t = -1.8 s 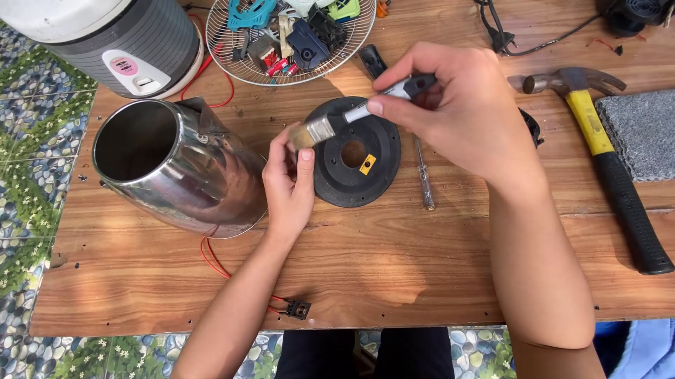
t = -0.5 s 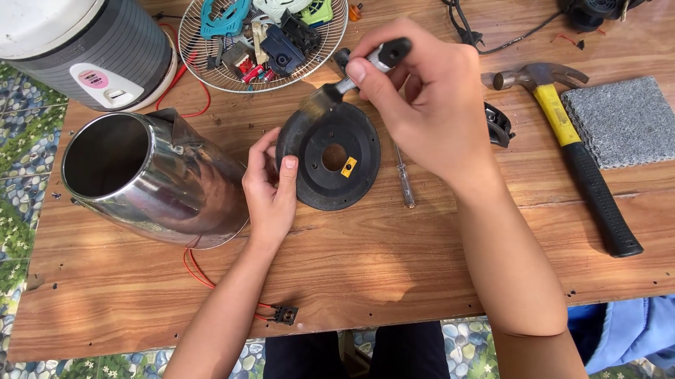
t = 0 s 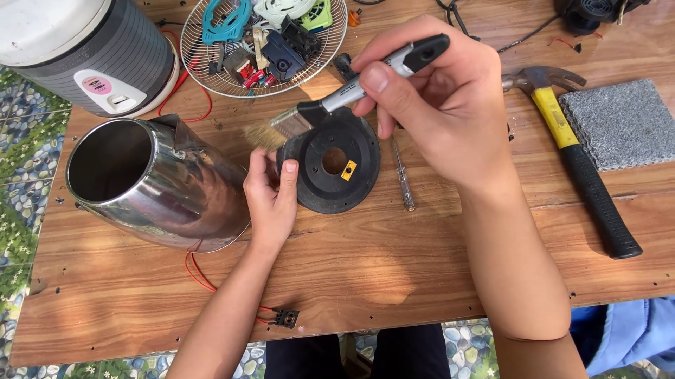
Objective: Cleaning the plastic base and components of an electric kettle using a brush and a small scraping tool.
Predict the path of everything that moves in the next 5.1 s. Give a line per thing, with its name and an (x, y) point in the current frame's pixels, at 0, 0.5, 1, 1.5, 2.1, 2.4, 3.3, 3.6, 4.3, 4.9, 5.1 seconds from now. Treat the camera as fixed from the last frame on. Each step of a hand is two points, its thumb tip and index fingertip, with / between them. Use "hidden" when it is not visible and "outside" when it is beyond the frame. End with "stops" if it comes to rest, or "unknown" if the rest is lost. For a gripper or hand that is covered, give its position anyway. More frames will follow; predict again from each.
small paintbrush with black and silver handle: (337, 99) (353, 103) (339, 158) (301, 192) (354, 219) (355, 226) (368, 229) (345, 230) (366, 245) (358, 244) (354, 234)
round black plastic kettle base: (330, 160) (329, 159) (321, 162) (322, 172) (324, 172) (327, 169) (327, 168) (327, 166) (334, 172) stops
left hand: (292, 162)/(279, 173) (292, 162)/(278, 137) (290, 164)/(272, 135) (272, 174)/(276, 146) (260, 168)/(270, 145) (261, 167)/(270, 143) (255, 168)/(270, 144) (260, 164)/(278, 144) stops
right hand: (367, 68)/(366, 66) (350, 91)/(353, 93) (341, 169)/(350, 172) (343, 218)/(335, 203) (369, 256)/(368, 232) (379, 253)/(375, 238) (399, 241)/(384, 232) (373, 236)/(360, 232) (394, 245)/(379, 244) (377, 245)/(368, 243) (374, 243)/(365, 238)

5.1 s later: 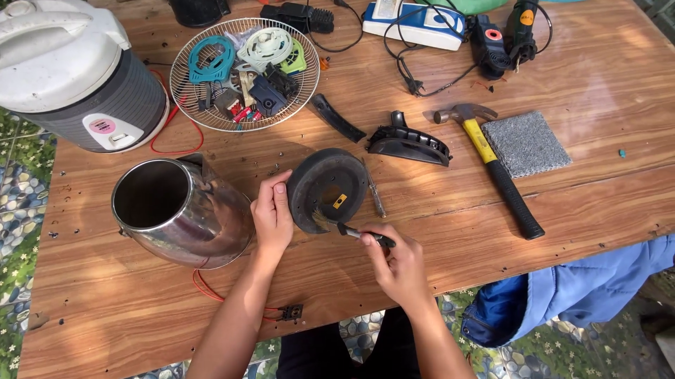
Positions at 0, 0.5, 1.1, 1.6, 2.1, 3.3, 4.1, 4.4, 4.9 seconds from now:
small paintbrush with black and silver handle: (351, 232) (383, 212) (361, 226) (378, 232) (374, 225) (351, 211) (390, 204) (366, 191) (379, 183)
right hand: (366, 236)/(359, 234) (400, 217)/(389, 215) (381, 224)/(375, 226) (397, 220)/(386, 224) (404, 220)/(388, 222) (372, 221)/(363, 218) (412, 212)/(401, 208) (384, 198)/(375, 192) (395, 195)/(386, 185)

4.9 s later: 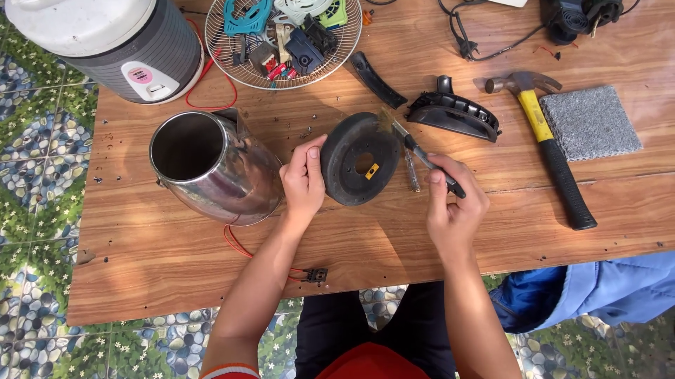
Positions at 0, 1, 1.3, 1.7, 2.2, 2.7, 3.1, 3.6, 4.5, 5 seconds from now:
small paintbrush with black and silver handle: (421, 154) (389, 216) (410, 209) (401, 201) (414, 191) (427, 186) (412, 194) (406, 207) (413, 192) (442, 181)
left hand: (308, 148)/(323, 135) (311, 152)/(327, 140) (308, 149)/(323, 137) (306, 147)/(323, 136) (308, 145)/(319, 132) (332, 166)/(321, 136) (326, 153)/(318, 134) stops
right hand: (438, 169)/(428, 156) (404, 209)/(397, 215) (432, 201)/(419, 206) (417, 200)/(412, 201) (431, 192)/(422, 191) (441, 196)/(432, 184) (423, 203)/(414, 194) (423, 210)/(411, 203) (427, 204)/(416, 195) (457, 185)/(447, 180)

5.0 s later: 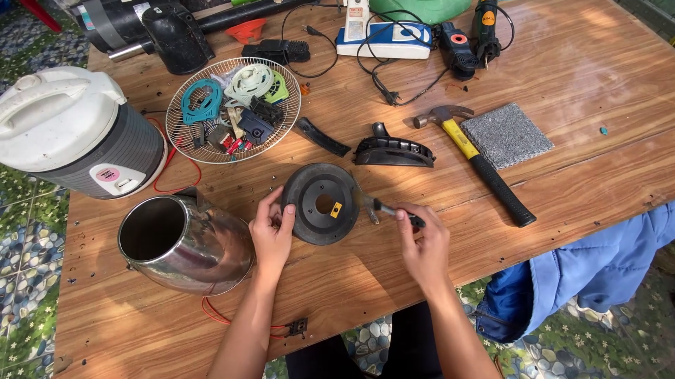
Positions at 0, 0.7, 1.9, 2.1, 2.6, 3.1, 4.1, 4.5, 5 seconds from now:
small paintbrush with black and silver handle: (388, 210) (394, 206) (383, 221) (391, 215) (369, 235) (378, 204) (346, 211) (343, 222) (361, 237)
left hand: (287, 206)/(280, 190) (288, 207)/(281, 190) (295, 208)/(283, 190) (295, 207)/(283, 189) (267, 205)/(280, 190) stops
right hand: (401, 210)/(392, 208) (406, 215)/(398, 209) (402, 222)/(390, 219) (404, 219)/(395, 214) (384, 230)/(374, 230) (391, 210)/(383, 207) (363, 218)/(352, 213) (368, 223)/(353, 223) (374, 229)/(368, 235)

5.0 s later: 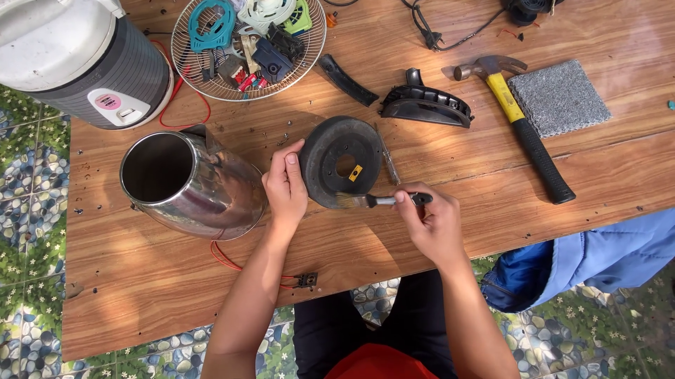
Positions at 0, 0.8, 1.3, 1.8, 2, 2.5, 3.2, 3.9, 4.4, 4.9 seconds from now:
small paintbrush with black and silver handle: (384, 200) (402, 152) (411, 177) (420, 157) (387, 156) (405, 178) (401, 183) (410, 162) (373, 179) (397, 191)
right hand: (399, 192)/(392, 198) (414, 157)/(405, 155) (429, 167)/(418, 172) (440, 160)/(427, 160) (402, 175)/(393, 163) (421, 171)/(411, 177) (418, 175)/(406, 182) (423, 167)/(411, 162) (390, 187)/(378, 179) (414, 176)/(402, 186)

